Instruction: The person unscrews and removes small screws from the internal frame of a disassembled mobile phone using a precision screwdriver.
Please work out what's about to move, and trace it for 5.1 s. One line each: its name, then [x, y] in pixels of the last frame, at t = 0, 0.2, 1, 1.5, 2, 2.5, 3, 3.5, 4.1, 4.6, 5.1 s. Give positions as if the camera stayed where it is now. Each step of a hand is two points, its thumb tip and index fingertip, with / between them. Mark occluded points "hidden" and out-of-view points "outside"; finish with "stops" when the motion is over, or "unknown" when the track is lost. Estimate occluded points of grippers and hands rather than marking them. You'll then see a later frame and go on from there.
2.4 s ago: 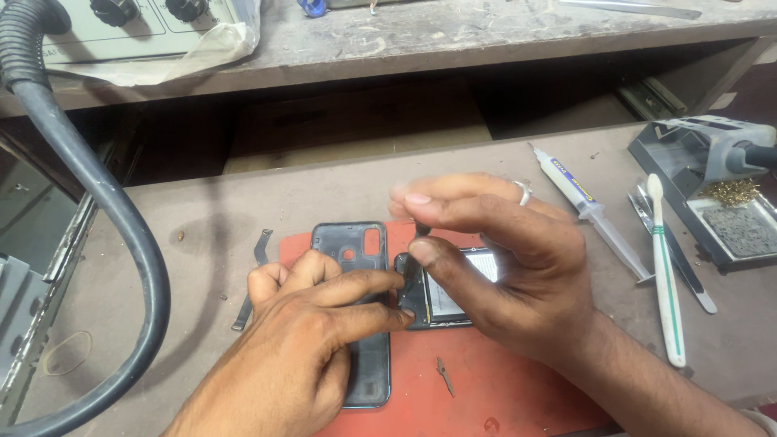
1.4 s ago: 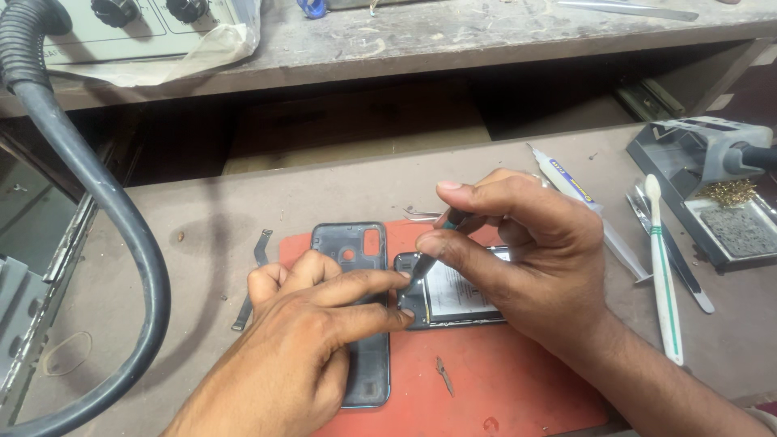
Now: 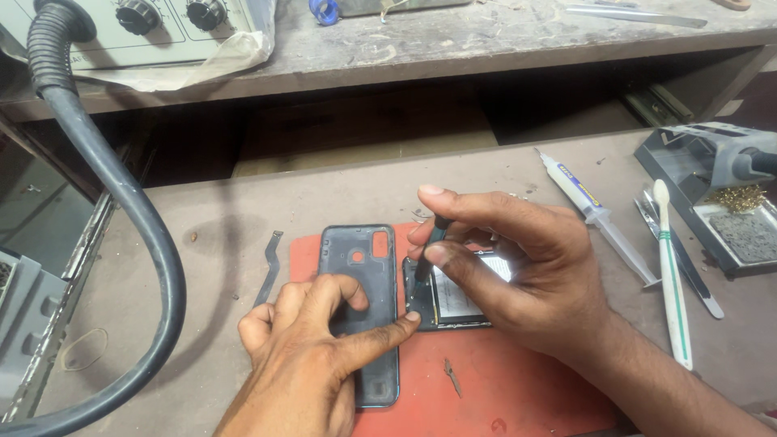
black and teal precision screwdriver: [432, 242] [434, 243] [436, 245] [437, 247] [436, 244] [440, 216] [438, 216] [435, 221] [426, 231] [430, 221] [423, 232]
left hand: [340, 367]/[405, 333] [341, 374]/[405, 336] [332, 375]/[402, 336] [332, 378]/[402, 338] [331, 380]/[401, 339] [332, 382]/[401, 338] [335, 382]/[402, 338] stops
right hand: [437, 258]/[426, 197] [426, 265]/[423, 199] [441, 255]/[432, 199] [430, 257]/[425, 199] [426, 261]/[428, 200] [430, 248]/[449, 151] [430, 246]/[445, 154] [427, 248]/[441, 157] [421, 259]/[427, 172] [422, 250]/[428, 164] [432, 252]/[420, 185]

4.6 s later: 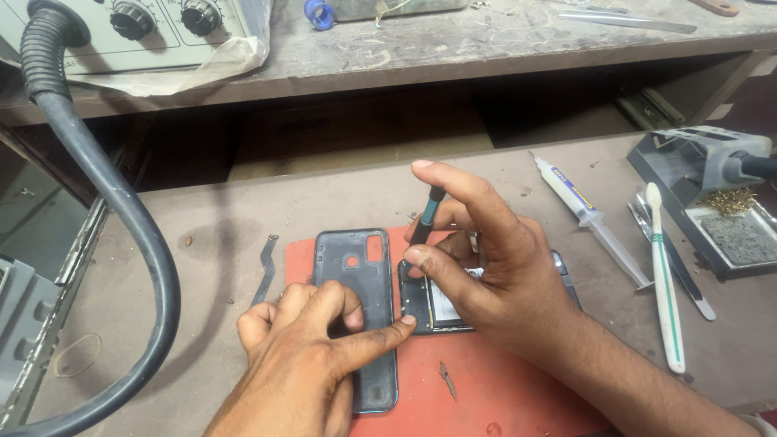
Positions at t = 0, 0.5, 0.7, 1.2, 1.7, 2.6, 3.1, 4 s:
black and teal precision screwdriver: [425, 225] [417, 235] [416, 238] [425, 233] [426, 231] [427, 230] [425, 235] [425, 236]
right hand: [418, 253]/[423, 168] [427, 255]/[414, 189] [411, 255]/[402, 187] [434, 238]/[428, 175] [444, 227]/[427, 170] [448, 235]/[428, 170] [429, 251]/[424, 182] [428, 248]/[421, 180]

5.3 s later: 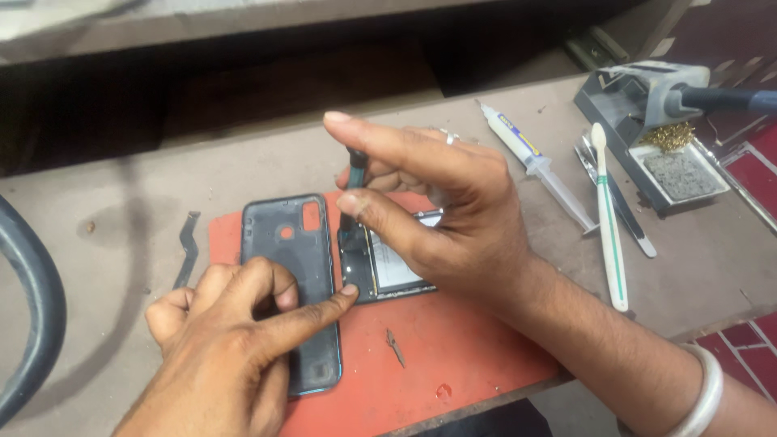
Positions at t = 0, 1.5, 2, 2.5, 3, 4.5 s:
black and teal precision screwdriver: [354, 192] [338, 187] stops
left hand: [266, 357]/[335, 314] [281, 352]/[341, 314] [277, 351]/[342, 311] [272, 349]/[340, 313] [277, 358]/[340, 314] [269, 370]/[341, 315]
right hand: [347, 198]/[330, 118] [336, 205]/[316, 122] [349, 188]/[311, 111] [364, 197]/[324, 120] [338, 206]/[317, 117] [351, 191]/[323, 112]

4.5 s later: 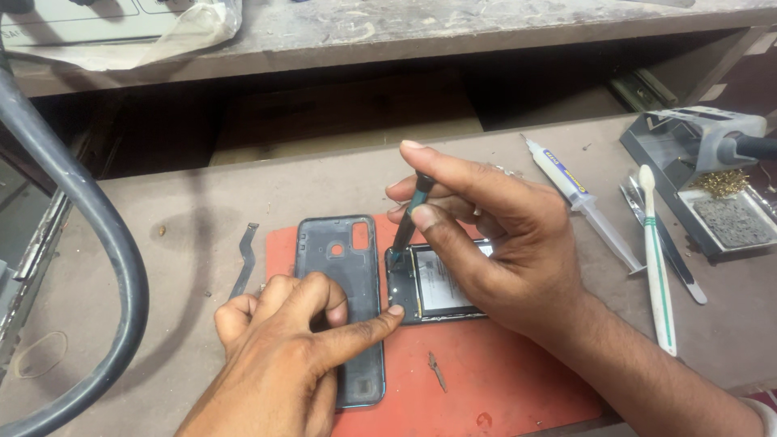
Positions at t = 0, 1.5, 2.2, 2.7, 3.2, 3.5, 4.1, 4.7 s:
right hand: [421, 216]/[407, 145] [408, 234]/[399, 170] [407, 226]/[402, 161] [422, 226]/[414, 155] [418, 223]/[404, 161] [409, 224]/[394, 162] [421, 224]/[403, 163] [403, 227]/[401, 159]

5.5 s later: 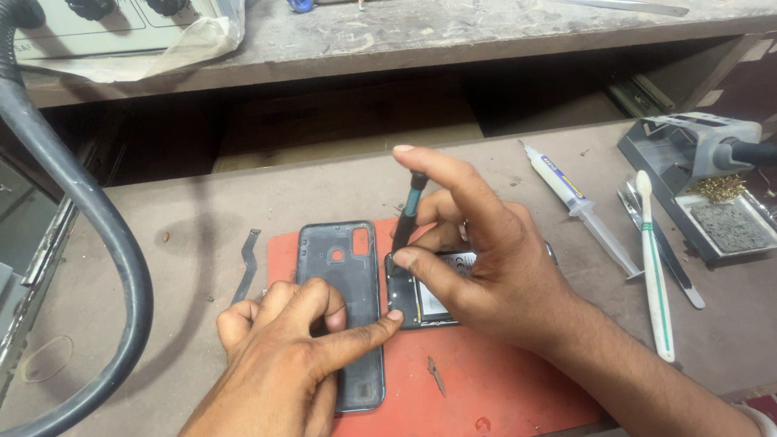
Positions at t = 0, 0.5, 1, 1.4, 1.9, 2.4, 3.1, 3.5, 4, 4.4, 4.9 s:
black and teal precision screwdriver: [408, 215] [423, 203] [424, 205] [424, 204] [426, 204] [425, 205] [426, 204] [429, 201] [426, 208] [431, 207] [432, 212]
right hand: [405, 255]/[406, 150] [416, 231]/[435, 135] [415, 233]/[437, 142] [414, 234]/[436, 139] [416, 233]/[442, 141] [415, 234]/[440, 141] [417, 234]/[440, 143] [423, 231]/[448, 146] [417, 238]/[440, 159] [424, 233]/[450, 158] [416, 241]/[451, 166]

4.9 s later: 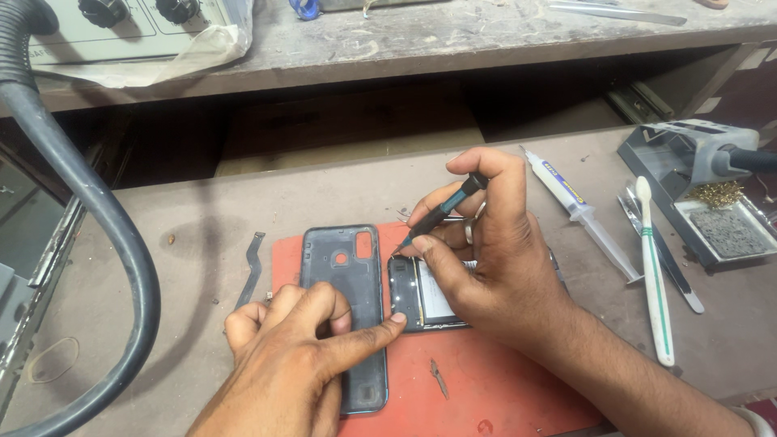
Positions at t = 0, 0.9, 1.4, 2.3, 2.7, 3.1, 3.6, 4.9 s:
black and teal precision screwdriver: [436, 215] [429, 224] [423, 230] [423, 234] [430, 228] [433, 225] [442, 216] [459, 210]
left hand: [323, 381]/[391, 341] [325, 383]/[391, 341] [325, 383]/[391, 340] [326, 379]/[391, 339] [324, 376]/[389, 340] [332, 371]/[395, 329] [378, 272]/[380, 263] [381, 277]/[370, 267]
right hand: [420, 243]/[455, 170] [421, 245]/[441, 193] [416, 248]/[438, 206] [417, 253]/[437, 208] [422, 247]/[443, 202] [420, 246]/[446, 199] [429, 236]/[461, 185] [441, 234]/[480, 162]

